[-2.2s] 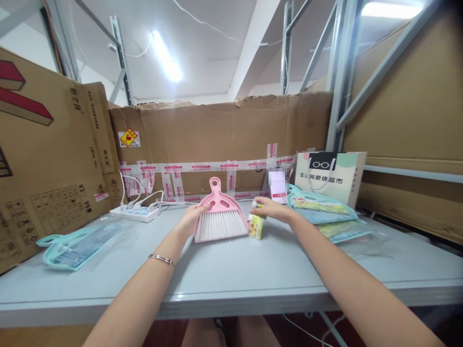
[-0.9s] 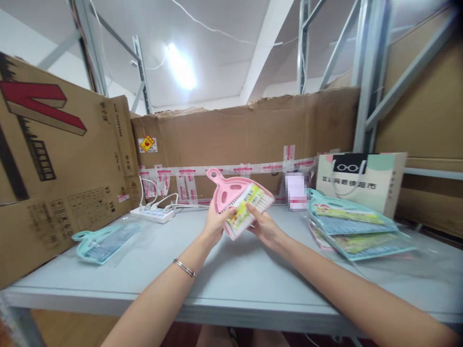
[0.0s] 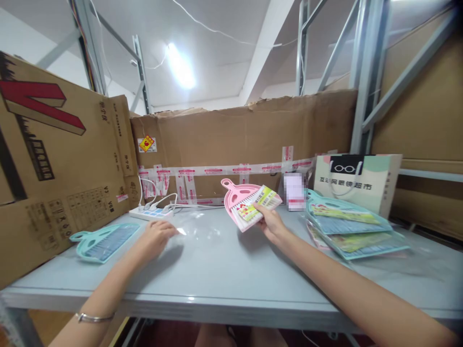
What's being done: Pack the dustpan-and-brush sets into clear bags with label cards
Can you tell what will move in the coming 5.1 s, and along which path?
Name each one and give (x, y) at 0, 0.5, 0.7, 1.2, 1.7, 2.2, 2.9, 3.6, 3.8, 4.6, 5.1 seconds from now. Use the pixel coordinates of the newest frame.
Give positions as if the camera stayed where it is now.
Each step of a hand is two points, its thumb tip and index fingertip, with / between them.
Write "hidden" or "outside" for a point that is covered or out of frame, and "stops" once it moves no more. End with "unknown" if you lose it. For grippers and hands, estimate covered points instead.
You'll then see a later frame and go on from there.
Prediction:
pink dustpan: (245, 201) (246, 200) (247, 200) (246, 200) (249, 198) (248, 198) (247, 206) (239, 226) (239, 226) (234, 206) (243, 203)
pink brush with white bristles: (245, 202) (247, 201) (247, 201) (247, 201) (250, 199) (249, 199) (247, 206) (239, 222) (238, 220) (234, 205) (243, 204)
yellow-green label card: (258, 205) (259, 204) (260, 205) (259, 205) (263, 202) (261, 202) (261, 204) (250, 216) (248, 215) (254, 206) (252, 208)
clear plastic bag: (190, 228) (205, 230) (205, 230) (207, 228) (216, 228) (209, 226) (190, 228) (200, 215) (211, 213) (229, 199) (240, 195)
left hand: (163, 236)/(177, 237) (181, 222)/(190, 213) (176, 231)/(185, 220) (195, 232)/(201, 237) (190, 224)/(195, 230) (238, 229)/(237, 228) (224, 233)/(218, 224) (208, 215)/(208, 216) (222, 216)/(223, 213) (243, 217)/(243, 209) (245, 215)/(244, 211)
right hand: (253, 206)/(254, 204) (253, 204)/(255, 203) (254, 203)/(256, 202) (254, 204)/(255, 203) (257, 202)/(259, 200) (257, 202)/(258, 200) (258, 203)/(257, 200) (247, 216)/(245, 214) (245, 214)/(244, 214) (244, 209)/(244, 210) (251, 205)/(251, 205)

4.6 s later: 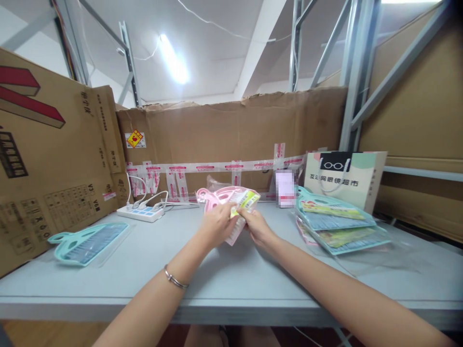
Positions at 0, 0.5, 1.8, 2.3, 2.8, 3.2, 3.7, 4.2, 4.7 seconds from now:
pink dustpan: (225, 202) (234, 200) (234, 212) (231, 200) (230, 189) (227, 187) (224, 200) (216, 202) (225, 207)
pink brush with white bristles: (225, 201) (234, 201) (234, 211) (231, 199) (230, 189) (227, 187) (224, 200) (217, 200) (225, 205)
yellow-green label card: (245, 202) (243, 205) (236, 215) (231, 202) (233, 193) (228, 197) (228, 212) (229, 206) (237, 208)
clear plastic bag: (219, 196) (230, 192) (235, 212) (231, 202) (233, 192) (228, 192) (227, 207) (228, 205) (228, 191)
left hand: (233, 214)/(234, 206) (236, 212)/(235, 208) (222, 215)/(221, 216) (215, 206)/(212, 210) (220, 209)/(217, 201) (216, 207)/(207, 196) (217, 223)/(217, 214) (215, 201)/(208, 197) (205, 191)/(205, 201)
right hand: (235, 206)/(235, 207) (242, 202)/(243, 202) (247, 211)/(246, 209) (250, 210)/(250, 208) (250, 200)/(251, 197) (246, 208)/(247, 199) (251, 218)/(245, 210) (243, 208)/(242, 211) (241, 204)/(244, 205)

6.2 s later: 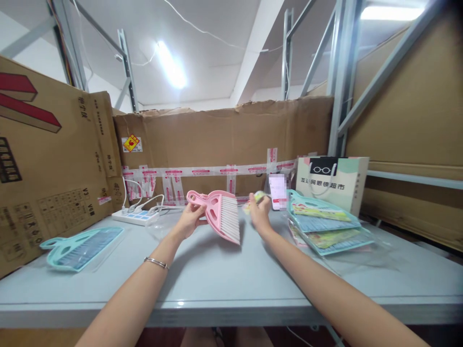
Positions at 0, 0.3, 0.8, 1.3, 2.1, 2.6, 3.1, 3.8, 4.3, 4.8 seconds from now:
pink dustpan: (217, 215) (216, 221) (215, 218) (212, 223) (212, 236) (199, 241) (187, 234) (179, 229) (165, 228) (165, 228)
pink brush with white bristles: (221, 212) (221, 217) (219, 210) (217, 219) (217, 232) (204, 225) (208, 215) (214, 232) stops
yellow-green label card: (254, 201) (216, 198) (214, 198) (246, 212) (250, 216) stops
right hand: (246, 197)/(247, 196) (217, 217)/(215, 205) (218, 215)/(222, 197) (256, 197)/(262, 197) (217, 215)/(220, 216) (218, 220)/(224, 217) (220, 223)/(214, 225) (230, 231)/(219, 234) (229, 213)/(229, 218) unknown

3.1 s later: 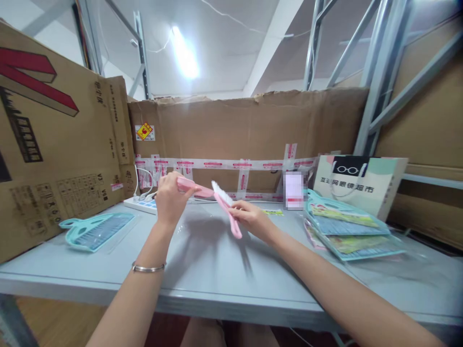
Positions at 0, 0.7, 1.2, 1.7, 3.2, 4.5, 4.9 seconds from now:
pink dustpan: (203, 225) (191, 219) (180, 217) stops
pink brush with white bristles: (228, 207) (230, 225) (235, 227) stops
teal dustpan: (344, 216) (344, 216) (344, 216) hidden (237, 200) (239, 198) (230, 196)
teal brush with blue bristles: (347, 224) (347, 224) (347, 224) hidden (241, 202) (242, 201) (236, 195)
yellow-green label card: (344, 216) (344, 216) (344, 216) hidden (246, 196) (243, 195) (287, 213)
clear plastic bag: (354, 225) (354, 225) (354, 225) hidden (237, 192) (157, 204) (157, 204)
right hand: (232, 217)/(226, 218) (241, 226)/(229, 227) (241, 207)/(241, 212) unknown

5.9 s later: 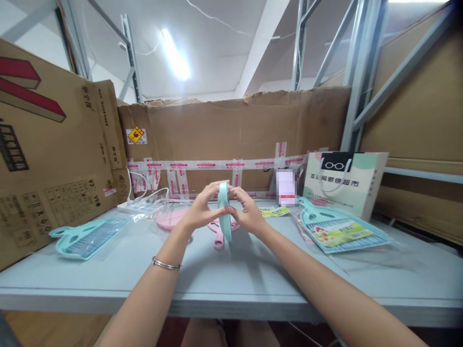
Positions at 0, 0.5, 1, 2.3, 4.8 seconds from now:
teal dustpan: (224, 211) (182, 181) (187, 215) (166, 219) (166, 219)
teal brush with blue bristles: (228, 209) (227, 195) (223, 217) hidden (224, 223)
teal dustpan: (340, 230) (340, 230) (340, 230) (225, 211) (191, 204)
teal brush with blue bristles: (341, 231) (341, 231) (341, 231) (226, 211) (220, 212)
yellow-green label card: (344, 232) (344, 232) (344, 232) (229, 219) (274, 215)
clear plastic bag: (354, 243) (354, 243) (354, 243) (233, 231) (146, 205)
left hand: (230, 207)/(230, 189) (184, 182)/(176, 182) (174, 222)/(184, 220) (217, 197)/(215, 196) (190, 205)/(190, 205)
right hand: (227, 205)/(228, 202) (234, 202)/(226, 202) (236, 210)/(226, 206) (239, 191)/(240, 192) (230, 218)/(222, 215)

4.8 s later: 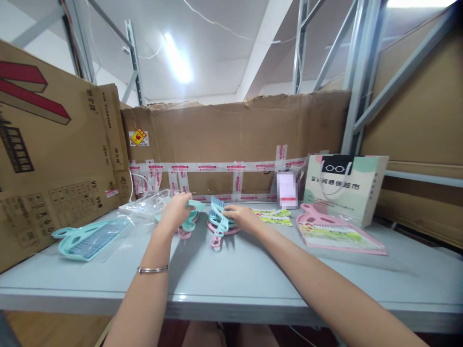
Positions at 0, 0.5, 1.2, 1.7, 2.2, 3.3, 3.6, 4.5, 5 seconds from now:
teal dustpan: (192, 206) (172, 215) stops
pink dustpan: (334, 231) (334, 231) (275, 212) (215, 202) (214, 196) (260, 182) (262, 180) (222, 205) (188, 199)
pink brush with white bristles: (333, 229) (333, 229) (275, 211) (215, 201) (214, 195) (262, 180) (263, 178) (229, 207) hidden
yellow-green label card: (334, 234) (334, 234) (278, 216) (218, 202) (217, 198) (257, 212) stops
clear plastic bag: (344, 241) (344, 241) (279, 228) (221, 213) (223, 201) (168, 201) (149, 206) stops
left hand: (191, 206)/(190, 207) (188, 205)/(197, 201) (217, 200)/(218, 194) (203, 195)/(197, 196) (202, 192)/(195, 202) (161, 201)/(151, 193) (198, 194)/(195, 185) (222, 208)/(221, 197) (192, 194)/(183, 190)
right hand: (230, 220)/(222, 217) (296, 208)/(300, 207) (291, 199)/(295, 200) (240, 193)/(242, 195) (230, 203)/(235, 202) (274, 189)/(268, 185) (272, 186)/(276, 184) (225, 210)/(222, 200) unknown

